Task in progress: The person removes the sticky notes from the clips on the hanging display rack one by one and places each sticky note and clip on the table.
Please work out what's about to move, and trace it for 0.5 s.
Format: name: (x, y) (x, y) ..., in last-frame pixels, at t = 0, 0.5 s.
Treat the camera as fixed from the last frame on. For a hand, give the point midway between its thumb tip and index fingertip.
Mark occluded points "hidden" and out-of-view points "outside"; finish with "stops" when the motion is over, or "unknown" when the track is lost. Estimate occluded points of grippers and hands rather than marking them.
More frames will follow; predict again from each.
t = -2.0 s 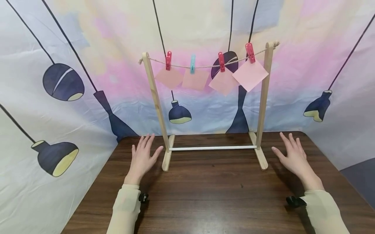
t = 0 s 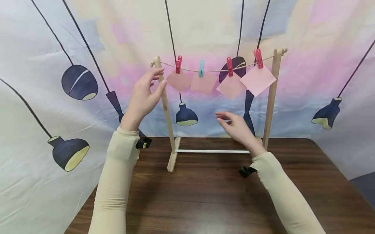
left hand: (160, 74) (165, 63)
right hand: (212, 116) (192, 112)

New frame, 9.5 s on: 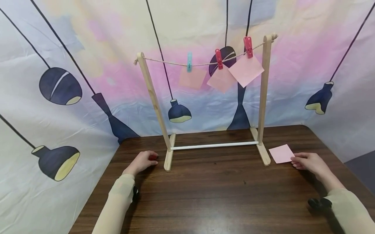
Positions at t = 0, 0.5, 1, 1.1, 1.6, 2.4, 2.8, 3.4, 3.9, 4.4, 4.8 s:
left hand: (153, 160) (153, 160) (152, 160) (152, 160) (149, 159) (147, 150) (152, 143) (158, 135) (162, 124) (162, 105) (168, 91)
right hand: (290, 157) (291, 158) (291, 158) (291, 159) (292, 158) (279, 149) (267, 143) (246, 132) (227, 128) (211, 122) (201, 114)

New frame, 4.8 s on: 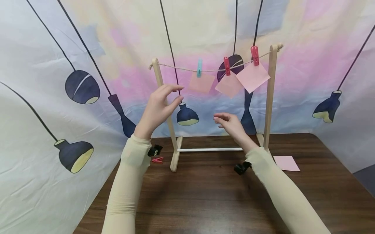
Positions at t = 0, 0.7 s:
left hand: (179, 93) (194, 66)
right hand: (209, 117) (200, 99)

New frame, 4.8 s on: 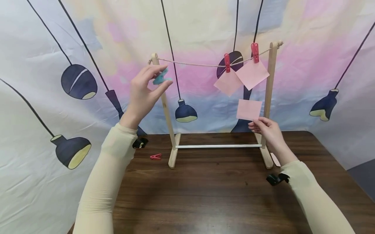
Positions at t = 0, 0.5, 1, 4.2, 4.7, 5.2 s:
light blue clothespin: hidden (146, 102) (140, 124) (153, 168) stops
pink sticky note: hidden (282, 116) (315, 130) (308, 157) hidden hidden

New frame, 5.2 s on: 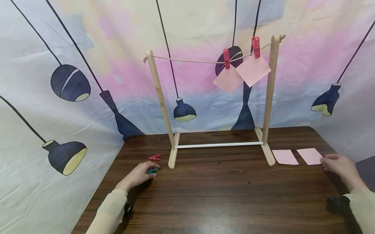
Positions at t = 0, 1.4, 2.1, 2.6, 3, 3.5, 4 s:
left hand: (152, 172) (151, 158) (159, 138) (165, 122) (174, 104) (190, 86) (203, 66)

